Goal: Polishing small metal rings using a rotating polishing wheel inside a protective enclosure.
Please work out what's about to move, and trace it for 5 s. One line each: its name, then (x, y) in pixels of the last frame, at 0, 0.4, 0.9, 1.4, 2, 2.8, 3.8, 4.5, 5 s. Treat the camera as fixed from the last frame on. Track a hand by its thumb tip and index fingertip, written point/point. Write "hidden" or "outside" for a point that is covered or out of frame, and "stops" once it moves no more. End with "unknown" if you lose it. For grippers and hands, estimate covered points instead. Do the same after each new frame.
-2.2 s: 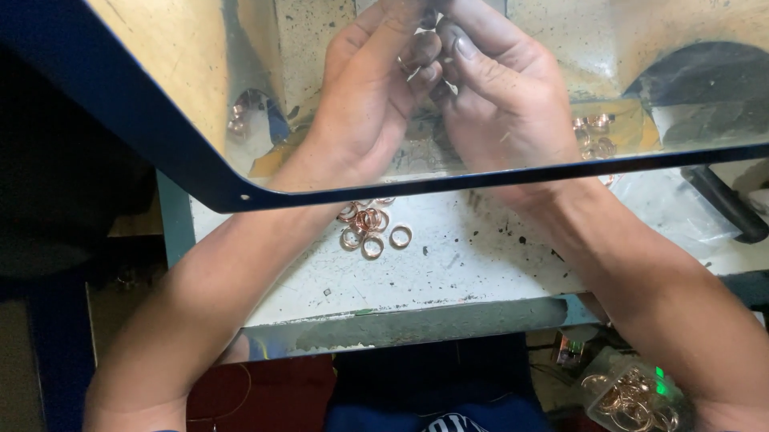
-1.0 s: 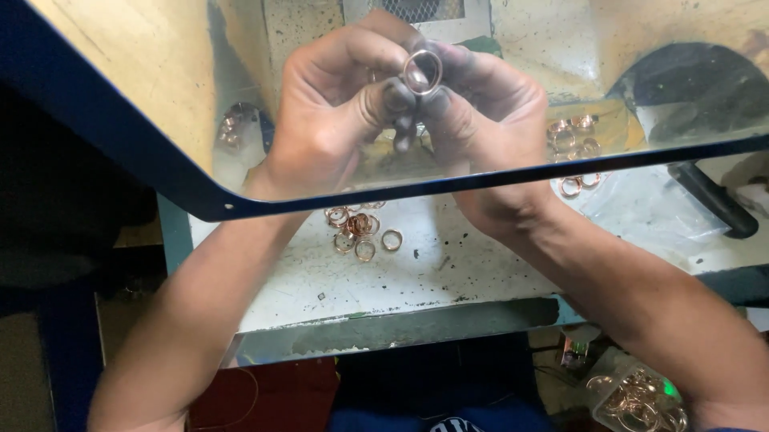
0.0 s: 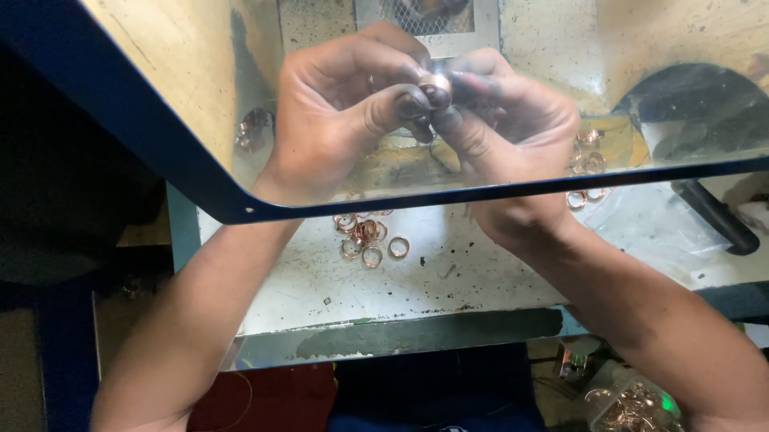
rose-gold metal ring: (435, 91) (436, 87) (445, 75) (438, 34) (439, 26) (435, 25) (435, 35) (428, 33) (423, 64)
left hand: (414, 104)/(428, 85) (421, 97)/(431, 68) (435, 81)/(423, 56) (434, 50)/(418, 56) (435, 40)/(424, 32) (433, 36)/(422, 31) (426, 50)/(414, 50) unknown
right hand: (441, 114)/(456, 79) (438, 106)/(452, 82) (459, 76)/(456, 64) (446, 47)/(442, 29) (450, 29)/(444, 22) (444, 28)/(439, 26) (437, 53)/(428, 42) (418, 50)/(421, 40) (416, 75)/(435, 69)

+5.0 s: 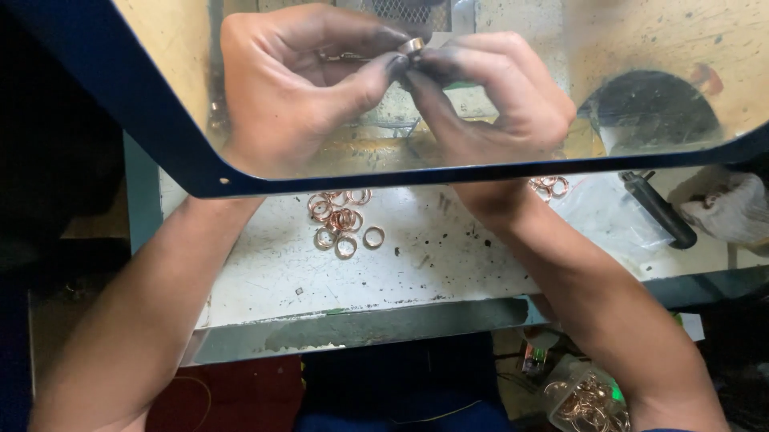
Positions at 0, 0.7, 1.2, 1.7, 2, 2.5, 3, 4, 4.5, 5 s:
rose-gold metal ring: (412, 47) (423, 37) (425, 14) (426, 19) (426, 22) (427, 28) (426, 14) (420, 1) (431, 26) (428, 16)
left hand: (407, 61)/(406, 36) (416, 48)/(411, 31) (425, 27)/outside (428, 32)/(427, 7) (414, 27)/(412, 6) (413, 41)/(414, 14) (416, 33)/(408, 6) (412, 16)/outside (418, 31)/outside (417, 24)/(391, 6)
right hand: (404, 58)/(423, 52) (431, 40)/(432, 19) (433, 21)/(431, 14) (440, 6)/outside (424, 9)/(417, 16) (435, 39)/(436, 12) (432, 31)/(425, 18) (424, 27)/(419, 10) (432, 45)/(445, 19) (425, 35)/(427, 13)

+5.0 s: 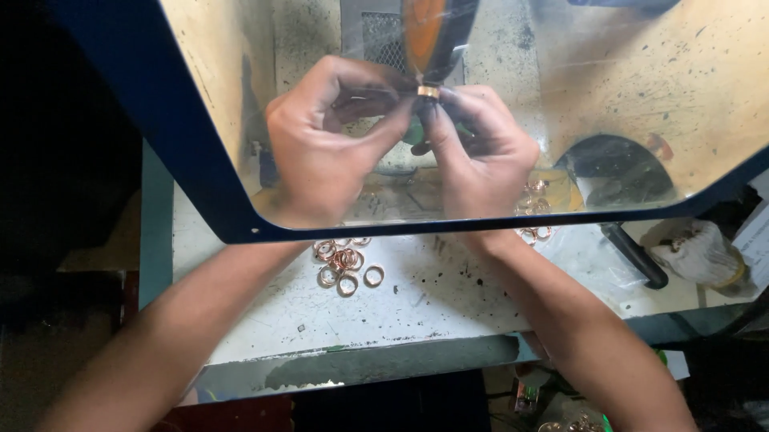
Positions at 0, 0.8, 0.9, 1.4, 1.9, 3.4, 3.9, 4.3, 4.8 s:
rose-gold metal ring: (428, 92) (417, 90) (417, 92) (432, 109) (426, 97) (420, 90) stops
left hand: (419, 99)/(398, 86) (411, 90)/(369, 81) (412, 92)/(364, 87) (419, 110)/(380, 114) (423, 91)/(377, 87) (417, 88)/(397, 80) (418, 87)/(398, 83) (419, 88)/(395, 87) (418, 88)/(390, 93)
right hand: (425, 106)/(426, 89) (417, 101)/(424, 92) (419, 108)/(424, 97) (429, 125)/(439, 114) (426, 109)/(434, 100) (414, 108)/(420, 91) (419, 99)/(421, 96) (417, 109)/(426, 94) (416, 107)/(417, 93)

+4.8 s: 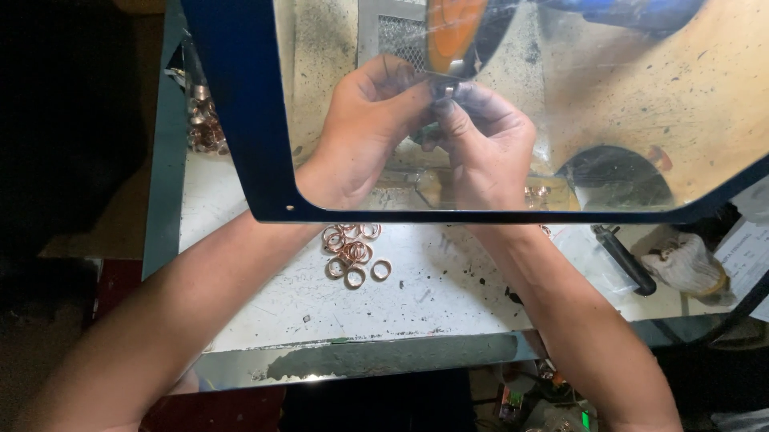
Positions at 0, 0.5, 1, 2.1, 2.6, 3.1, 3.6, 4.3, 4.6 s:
rose-gold metal ring: (447, 91) (450, 92) (449, 92) (454, 123) (455, 122) (451, 91) stops
left hand: (445, 86)/(416, 90) (444, 84)/(418, 86) (440, 86)/(414, 93) (450, 137)/(444, 114) (447, 127)/(448, 107) (432, 93)/(447, 93) (440, 89)/(444, 92) (445, 87)/(449, 105) (445, 91)/(452, 97)
right hand: (441, 105)/(440, 93) (439, 108)/(443, 95) (439, 104)/(442, 96) (443, 133)/(454, 127) (443, 126)/(462, 118) (446, 104)/(454, 93) (441, 105)/(445, 96) (438, 112)/(449, 92) (444, 102)/(448, 90)

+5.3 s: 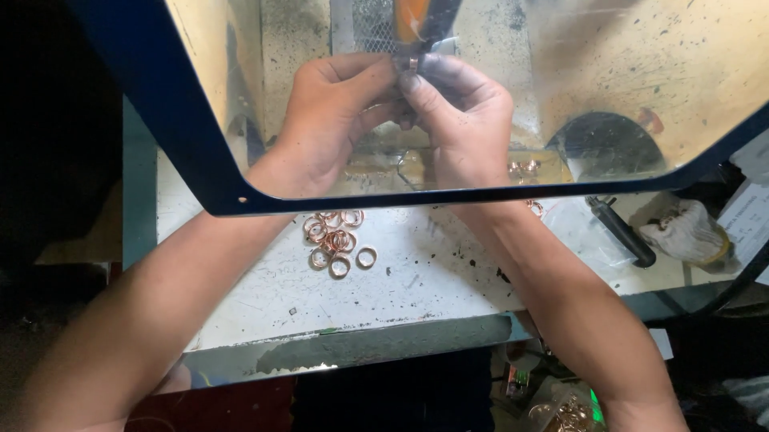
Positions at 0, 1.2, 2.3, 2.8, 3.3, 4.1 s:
rose-gold metal ring: (412, 65) (412, 67) (411, 64) (413, 86) (411, 64) (470, 218)
left hand: (408, 66)/(416, 81) (411, 64)/(416, 71) (407, 65)/(410, 73) (403, 86)/(404, 77) (407, 57)/(412, 72) (391, 76)/(398, 86)
right hand: (404, 83)/(409, 69) (407, 81)/(409, 66) (404, 80)/(407, 65) (403, 109)/(412, 93) (406, 73)/(403, 66) (455, 234)/(465, 206)

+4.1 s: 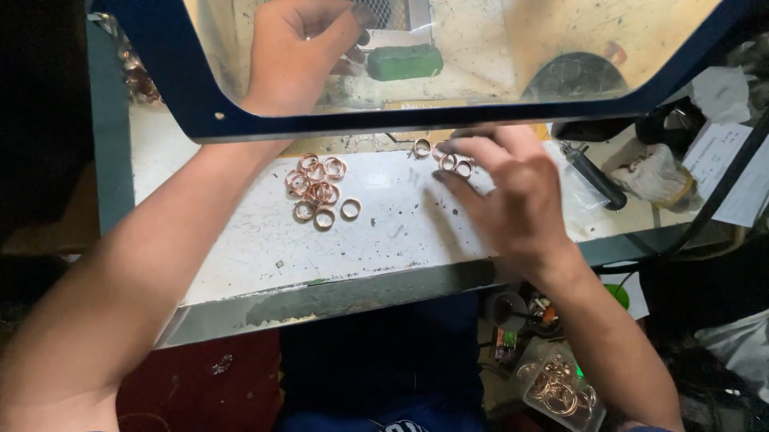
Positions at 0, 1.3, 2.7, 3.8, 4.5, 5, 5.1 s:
rose-gold metal ring: (350, 209) (380, 4) (374, 7) outside (386, 9) outside outside
left hand: (362, 15)/(370, 27) (362, 7)/outside (357, 5)/outside outside (373, 9)/outside outside (365, 2)/outside
right hand: (434, 180)/(442, 149) (369, 23)/(368, 4) (372, 26)/(372, 2) (382, 4)/outside (390, 28)/(383, 3) (370, 4)/outside (370, 12)/outside

